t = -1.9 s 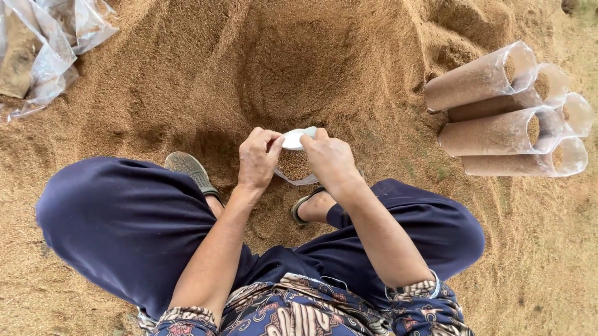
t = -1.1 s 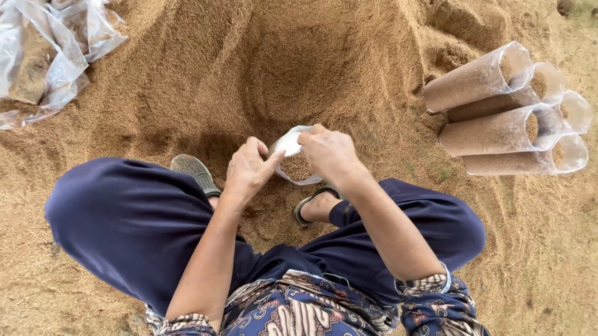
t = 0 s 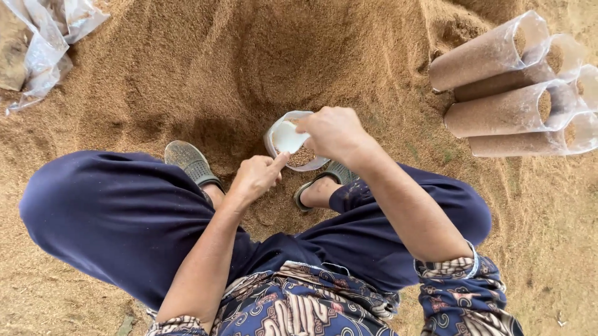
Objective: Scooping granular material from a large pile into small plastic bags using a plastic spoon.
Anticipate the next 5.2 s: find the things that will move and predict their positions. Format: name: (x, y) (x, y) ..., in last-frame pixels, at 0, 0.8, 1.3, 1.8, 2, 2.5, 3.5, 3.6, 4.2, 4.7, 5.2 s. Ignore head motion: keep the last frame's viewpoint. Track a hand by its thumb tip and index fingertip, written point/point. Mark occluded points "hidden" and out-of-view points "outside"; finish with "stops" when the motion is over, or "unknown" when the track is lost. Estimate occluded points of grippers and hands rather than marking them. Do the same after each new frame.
white plastic spoon: (289, 137) (283, 147) (296, 161) (287, 163) (297, 154) (293, 136) (324, 111) (351, 90) (332, 120) (321, 131) (317, 79)
clear plastic bag filled with granules: (295, 147) (286, 137) (284, 144) (284, 143) (287, 143) (290, 151) (292, 140) (290, 139) (285, 167) (283, 136) (281, 126)
left hand: (286, 154)/(281, 179) (284, 164)/(287, 180) (296, 170)/(307, 183) (299, 176)/(307, 186) (308, 180)/(313, 189) (284, 183)/(282, 173) (280, 176)/(260, 155) (278, 176)/(260, 157) (242, 155)/(274, 157) (248, 120)/(276, 129) (248, 122)/(269, 126)
right hand: (308, 139)/(302, 133) (302, 138)/(297, 143) (317, 144)/(318, 148) (311, 150)/(315, 155) (328, 135)/(324, 136) (329, 135)/(326, 133) (360, 124)/(363, 120) (386, 107)/(386, 100) (354, 129)/(350, 127) (333, 136)/(331, 135) (330, 91)/(327, 86)

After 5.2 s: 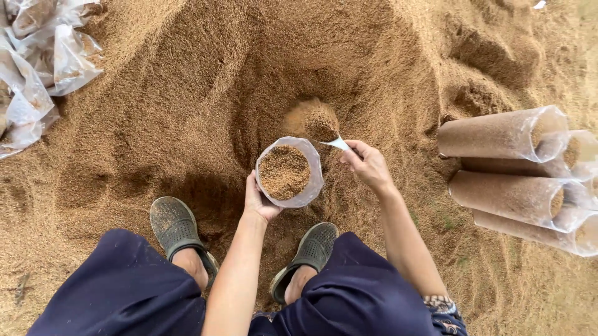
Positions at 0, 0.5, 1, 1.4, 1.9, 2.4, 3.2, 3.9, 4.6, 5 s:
white plastic spoon: (331, 137) (307, 141) (385, 157) (364, 124) (316, 146) (384, 176) (329, 153) (395, 161) (349, 126) (331, 140)
left hand: (253, 167)/(275, 169) (234, 162)/(250, 152) (262, 154)/(277, 138) (278, 167)/(276, 132) (262, 155)/(265, 132) (268, 177)/(278, 131) (267, 182)/(274, 135) (269, 171)/(277, 134) (265, 176)/(271, 131) (266, 182)/(261, 127)
right hand: (344, 152)/(340, 145) (343, 166)/(338, 157) (370, 169)/(382, 166) (361, 146)/(366, 132) (342, 180)/(338, 157) (363, 183)/(378, 181) (344, 188)/(341, 156) (376, 170)/(392, 168) (352, 159)/(354, 134) (348, 171)/(350, 148)

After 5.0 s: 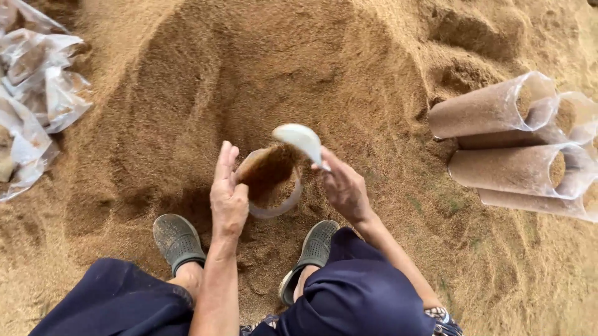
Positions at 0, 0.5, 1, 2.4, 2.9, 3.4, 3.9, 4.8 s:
white plastic spoon: (302, 141) (389, 154) (335, 125) (368, 132) (326, 133) (339, 129) (377, 134) (287, 154)
clear plastic bag filled with granules: (269, 182) (272, 189) (268, 182) (265, 192) (263, 185) (261, 194) stops
left hand: (240, 195)/(225, 142) (245, 192)/(233, 140) (243, 197)/(230, 144) (243, 191)/(238, 148) (239, 191)/(226, 153) (234, 186)/(223, 154) (240, 180)/(232, 150) (225, 176)/(225, 151)
right hand: (326, 169)/(322, 146) (370, 168)/(390, 163) (336, 155)/(341, 132) (361, 139)/(374, 131) (333, 168)/(335, 134) (352, 160)/(353, 141) (365, 149)/(376, 140) (326, 178)/(313, 164)

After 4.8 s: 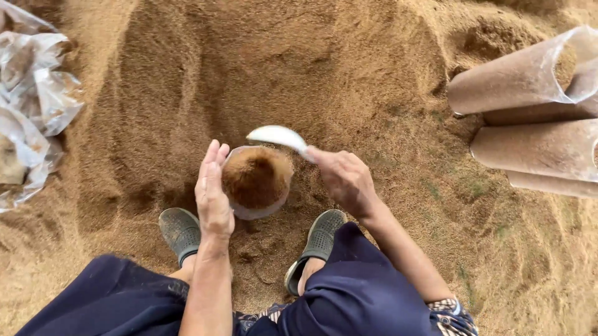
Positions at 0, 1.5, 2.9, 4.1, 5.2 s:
white plastic spoon: (281, 138) (309, 147) (278, 117) (273, 132) (271, 131)
clear plastic bag filled with granules: (256, 180) (237, 220) (266, 184) (273, 193) (277, 185)
left hand: (212, 164)/(214, 139) (184, 200)/(191, 152) (238, 177)/(239, 182) (250, 195)/(245, 199) (251, 193)/(248, 193)
right hand: (325, 162)/(309, 147) (356, 186)/(332, 144) (301, 162)/(302, 157) (305, 172)/(304, 164) (300, 164)/(305, 158)

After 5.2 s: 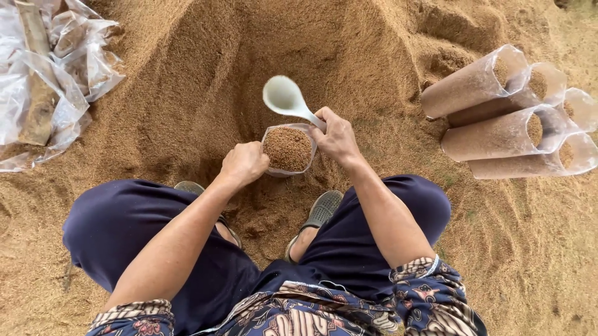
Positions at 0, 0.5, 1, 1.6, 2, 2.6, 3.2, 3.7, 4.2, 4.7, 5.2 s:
white plastic spoon: (288, 100) (322, 82) (315, 93) (294, 106) (340, 101) (540, 116) (518, 122) (514, 136) (502, 51) outside (344, 24)
clear plastic bag filled with granules: (288, 149) (288, 150) (280, 144) (269, 142) (301, 134) (471, 112) (462, 119) (450, 130) stops
left hand: (265, 160)/(259, 164) (267, 149)/(257, 158) (265, 150)/(255, 158) (254, 143)/(251, 157) (268, 121)/(258, 141) (252, 124)/(252, 140) (255, 123)/(256, 141) (248, 121)/(257, 140) (209, 119)/(229, 131) (190, 96)/(200, 108) (126, 122)/(121, 114)
right hand: (309, 128)/(312, 125) (330, 111)/(325, 124) (298, 134)/(310, 132) (298, 137)/(300, 144) (340, 132)/(337, 134) (509, 128)/(503, 128) (495, 126)/(491, 127) (532, 118)/(520, 125) (552, 7)/(536, 10) outside/(356, 2) (339, 41)/(344, 45)

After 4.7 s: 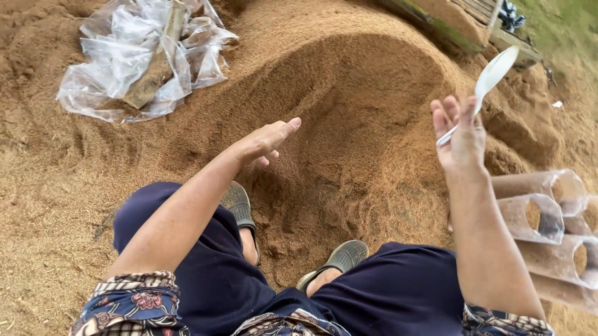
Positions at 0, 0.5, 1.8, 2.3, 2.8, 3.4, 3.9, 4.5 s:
white plastic spoon: (491, 79) (436, 110) hidden (489, 172) (511, 149) (426, 166) (425, 171) (438, 166)
empty clear plastic bag: hidden (180, 35) (186, 52) (185, 15) (260, 2) (382, 150) (362, 147) (370, 146)
left hand: (298, 118)/(289, 128) (220, 114)/(216, 105) (181, 68)/(179, 62) (182, 32)/(177, 25) (227, 23)/(227, 7) (315, 108)/(317, 100) (306, 112)/(305, 102) (317, 82)/(320, 90)
right hand: (476, 97)/(462, 100) (429, 121)/(426, 124) unknown

